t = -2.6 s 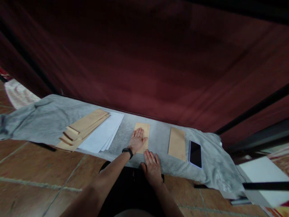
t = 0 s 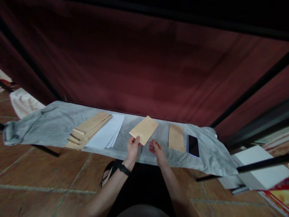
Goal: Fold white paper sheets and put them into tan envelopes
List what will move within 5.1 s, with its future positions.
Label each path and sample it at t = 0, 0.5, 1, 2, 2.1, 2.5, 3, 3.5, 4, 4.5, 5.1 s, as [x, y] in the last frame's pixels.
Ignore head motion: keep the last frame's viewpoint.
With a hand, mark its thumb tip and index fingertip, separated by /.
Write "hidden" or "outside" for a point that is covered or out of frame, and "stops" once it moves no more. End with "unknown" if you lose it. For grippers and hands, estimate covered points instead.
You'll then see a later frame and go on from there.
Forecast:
tan envelope: [144, 130] [147, 135] [147, 135] [147, 134] [147, 134] [147, 133] [147, 133] [146, 135] [145, 136] [146, 135] [148, 133]
left hand: [140, 137]/[140, 138] [144, 145]/[144, 150] [149, 156]/[149, 146] [153, 133]/[155, 128] [154, 134]/[155, 129] [153, 138]/[155, 132] [152, 145]/[154, 140] [145, 158]/[148, 148] [142, 160]/[144, 148] [140, 154]/[140, 147] [141, 143]/[140, 139]
right hand: [154, 142]/[150, 143] [151, 146]/[152, 140] [153, 150]/[152, 144] [147, 155]/[146, 147] [147, 155]/[146, 147] [147, 155]/[147, 147] [147, 156]/[147, 149] [147, 157]/[148, 148] [149, 159]/[151, 150] [151, 157]/[151, 150] [149, 152]/[150, 146]

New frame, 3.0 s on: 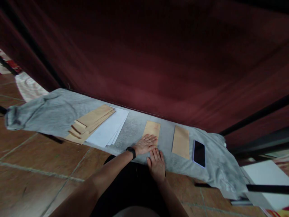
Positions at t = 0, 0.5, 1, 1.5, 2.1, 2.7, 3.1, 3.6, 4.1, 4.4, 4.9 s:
tan envelope: [151, 134] [151, 136] [150, 136] [150, 135] [151, 134] [178, 134] [184, 140] stops
left hand: [154, 147]/[158, 141] [146, 161]/[150, 150] [143, 162]/[146, 150] [141, 155]/[142, 147] [144, 144]/[143, 139] [146, 147]/[148, 143] [142, 149]/[145, 145] stops
right hand: [149, 158]/[149, 151] [149, 159]/[150, 150] [151, 162]/[154, 152] [153, 160]/[154, 152] [151, 154]/[153, 148] [178, 148]/[176, 153] [181, 150]/[181, 154] [182, 154]/[180, 156] [171, 148]/[169, 146] [172, 149]/[170, 144] [172, 145]/[172, 141]

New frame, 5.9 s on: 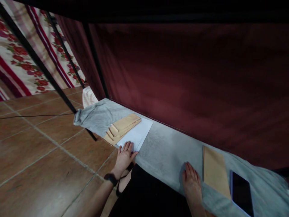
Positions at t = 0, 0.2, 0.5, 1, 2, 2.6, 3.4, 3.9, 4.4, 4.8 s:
white paper sheet: [134, 133] [134, 134] [134, 133] [155, 143] [170, 150] [170, 152] [169, 152] [168, 153] [169, 151] [170, 151]
left hand: [135, 152]/[133, 144] [131, 153]/[133, 147] [128, 146]/[132, 145] [161, 162]/[166, 160] [166, 162]/[167, 155] [174, 151]/[175, 146] [170, 140]/[170, 134] [171, 140]/[170, 134] [169, 142]/[169, 138] [166, 160]/[166, 150]
right hand: [185, 175]/[183, 166] [185, 174]/[183, 166] [186, 175]/[183, 167] [183, 170]/[181, 163] [180, 163]/[179, 155] [170, 163]/[172, 154] [172, 151]/[173, 144] [178, 143]/[182, 139] [169, 159]/[172, 151] [169, 160]/[173, 152]

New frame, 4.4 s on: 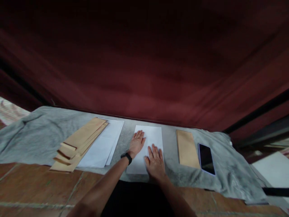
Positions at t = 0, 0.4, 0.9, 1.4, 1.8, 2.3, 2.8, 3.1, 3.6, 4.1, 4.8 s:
left hand: [145, 139]/[144, 135] [143, 161]/[142, 150] [139, 166]/[139, 154] [150, 178]/[151, 165] [149, 180]/[151, 165] [144, 180]/[144, 165] [150, 160]/[151, 150] [148, 154]/[146, 144] [142, 153]/[141, 143] stops
right hand: [147, 158]/[149, 148] [147, 158]/[150, 148] [157, 165]/[160, 154] [151, 166]/[152, 156] [155, 168]/[157, 156] [161, 172]/[162, 159] [155, 164]/[154, 154] [156, 163]/[157, 152] [154, 152]/[155, 144] [152, 142]/[152, 135] [149, 138]/[150, 132]

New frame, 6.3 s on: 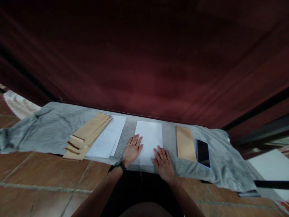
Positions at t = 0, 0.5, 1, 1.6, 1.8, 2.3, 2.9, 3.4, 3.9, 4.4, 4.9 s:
left hand: [142, 146]/[142, 138] [155, 138]/[152, 131] [144, 129]/[142, 123] [147, 161]/[149, 151] [144, 162]/[144, 151] [143, 165]/[143, 152] [147, 151]/[149, 142] [141, 152]/[139, 142] [135, 153]/[134, 144] [149, 155]/[150, 146] [150, 157]/[150, 147]
right hand: [154, 159]/[154, 150] [154, 159]/[154, 150] [153, 160]/[154, 150] [153, 160]/[154, 150] [154, 160]/[154, 150] [154, 159]/[154, 150] [149, 148]/[148, 141] [155, 151]/[157, 143] [161, 155]/[163, 145] [152, 155]/[152, 145] [157, 157]/[159, 146]

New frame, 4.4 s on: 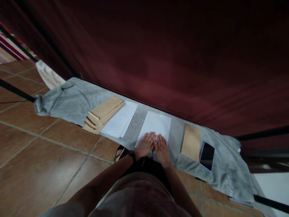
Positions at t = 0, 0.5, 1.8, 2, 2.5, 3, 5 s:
left hand: [154, 144]/[156, 136] [155, 146]/[156, 137] [158, 137]/[158, 129] [153, 131]/[152, 123] [165, 131]/[165, 124] [162, 122]/[162, 115] [150, 141]/[152, 133]
right hand: [157, 145]/[158, 136] [161, 148]/[165, 139] [163, 149]/[168, 141] stops

